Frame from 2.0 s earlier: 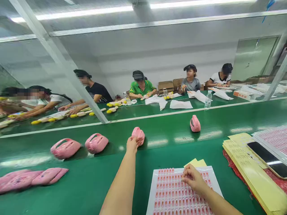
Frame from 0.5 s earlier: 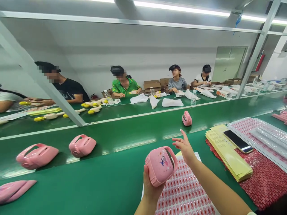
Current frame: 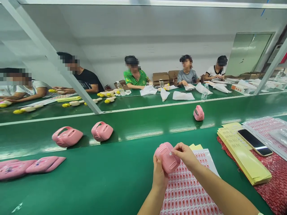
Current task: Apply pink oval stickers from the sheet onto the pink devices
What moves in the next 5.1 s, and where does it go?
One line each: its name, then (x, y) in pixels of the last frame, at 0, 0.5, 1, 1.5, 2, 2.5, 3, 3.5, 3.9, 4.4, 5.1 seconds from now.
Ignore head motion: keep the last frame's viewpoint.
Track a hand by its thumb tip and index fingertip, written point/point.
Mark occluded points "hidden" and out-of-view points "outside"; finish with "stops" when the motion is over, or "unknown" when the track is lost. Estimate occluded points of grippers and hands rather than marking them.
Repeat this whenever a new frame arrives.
pink device with handle: (167, 158) (166, 158) (165, 158) (164, 158) (162, 157) (161, 155) (161, 152) (160, 152) (160, 153) (163, 157) (166, 160)
left hand: (159, 153)/(160, 148) (157, 155)/(159, 151) (157, 155)/(159, 150) (155, 155)/(160, 150) (152, 153)/(157, 148) (149, 155)/(157, 146) (146, 151)/(158, 143) (146, 151)/(158, 143) (146, 152)/(157, 143) (150, 158)/(160, 149) (156, 160)/(166, 151)
right hand: (171, 151)/(175, 152) (170, 155)/(173, 157) (170, 155)/(172, 158) (177, 162)/(178, 165) (239, 143)/(241, 146) (239, 145)/(241, 142) outside outside outside (179, 175)/(181, 179) (175, 158)/(175, 163)

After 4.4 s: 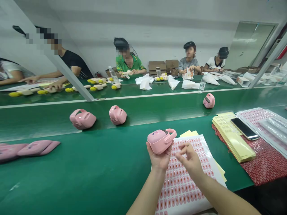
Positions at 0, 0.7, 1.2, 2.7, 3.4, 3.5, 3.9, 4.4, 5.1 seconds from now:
pink device with handle: (161, 141) (163, 144) (165, 145) (162, 144) (165, 140) (170, 141) (178, 149) (178, 150) (180, 151)
left hand: (148, 142)/(158, 134) (154, 143)/(163, 136) (155, 144)/(166, 137) (153, 144)/(162, 135) (159, 140)/(159, 132) (174, 148)/(163, 132) (184, 161)/(178, 139) (182, 162)/(177, 141) (184, 163)/(179, 142)
right hand: (176, 155)/(178, 159) (173, 141)/(173, 146) (174, 142)/(174, 146) (174, 174)/(172, 164) (176, 177)/(176, 179) (187, 150)/(188, 153) (180, 140)/(180, 142) (181, 143)/(183, 144) (181, 148)/(182, 131)

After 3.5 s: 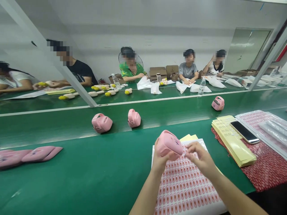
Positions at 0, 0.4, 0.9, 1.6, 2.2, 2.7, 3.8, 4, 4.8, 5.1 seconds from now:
pink device with handle: (170, 146) (179, 153) (179, 154) (181, 155) (183, 159) (177, 109) (186, 109) stops
pink device with handle: (134, 119) (134, 119) (134, 119) (134, 119) (134, 119) (134, 119) (146, 117) (168, 131) (172, 147) (172, 146)
left hand: (173, 152)/(162, 136) (183, 166)/(176, 143) (181, 166)/(175, 145) (183, 168)/(178, 146) (185, 176)/(174, 145) (183, 159)/(185, 152) (175, 148)/(176, 142) (157, 153)/(166, 144) (150, 147)/(159, 140) (150, 144)/(160, 139)
right hand: (185, 154)/(186, 157) (178, 145)/(179, 146) (180, 147)/(181, 148) (179, 153)/(180, 135) (185, 143)/(188, 145) (179, 108)/(180, 109) (163, 117)/(166, 121) (179, 127)/(182, 134) (232, 136)/(229, 137) (231, 136)/(229, 137)

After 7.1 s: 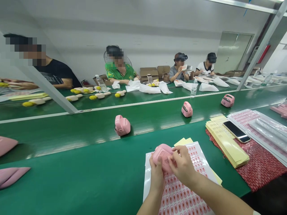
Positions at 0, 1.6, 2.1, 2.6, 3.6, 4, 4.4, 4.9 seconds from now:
pink device with handle: hidden hidden (160, 152) (161, 153) (163, 155) (155, 149) (157, 149) (180, 163)
right hand: (171, 158)/(171, 163) outside (169, 154)/(170, 157) (166, 153)/(167, 157) (169, 147)/(169, 140) outside outside (176, 148)/(178, 151)

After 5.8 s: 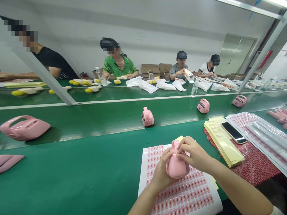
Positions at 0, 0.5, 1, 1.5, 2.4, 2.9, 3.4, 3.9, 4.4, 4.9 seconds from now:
pink device with handle: (178, 163) (176, 162) (178, 164) (177, 163) (179, 110) stops
pink device with handle: (148, 117) (148, 117) (148, 117) (148, 117) (156, 116) (159, 126) (155, 138) (151, 152) (161, 153) (165, 156)
left hand: (180, 177)/(174, 153) (181, 177)/(173, 153) (180, 178)/(173, 155) (176, 178)/(164, 148) (174, 157)/(171, 149) (161, 149)/(160, 144) unknown
right hand: (177, 154)/(179, 158) (180, 161)/(174, 154) (174, 163)/(173, 142) (178, 144)/(184, 145) (157, 116)/(160, 110) (168, 120)/(164, 121) (201, 136)/(201, 131) (218, 136)/(217, 139) (204, 135)/(203, 138) (168, 155)/(170, 155)

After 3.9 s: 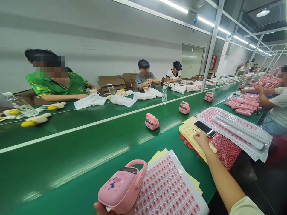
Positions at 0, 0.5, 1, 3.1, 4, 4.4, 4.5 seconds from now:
pink device with handle: (122, 188) (132, 186) (134, 189) (108, 196) (103, 196) stops
left hand: (93, 203)/(116, 180) (124, 197)/(121, 174) (127, 183)/(132, 174) (84, 204)/(103, 184) (80, 214)/(105, 179) (80, 213)/(109, 178) (83, 212)/(109, 178)
right hand: (194, 135)/(194, 138) (180, 141)/(180, 144) (142, 184)/(145, 182) (167, 155)/(164, 152) (115, 179)/(116, 184) (115, 181)/(115, 187) (116, 181)/(116, 187)

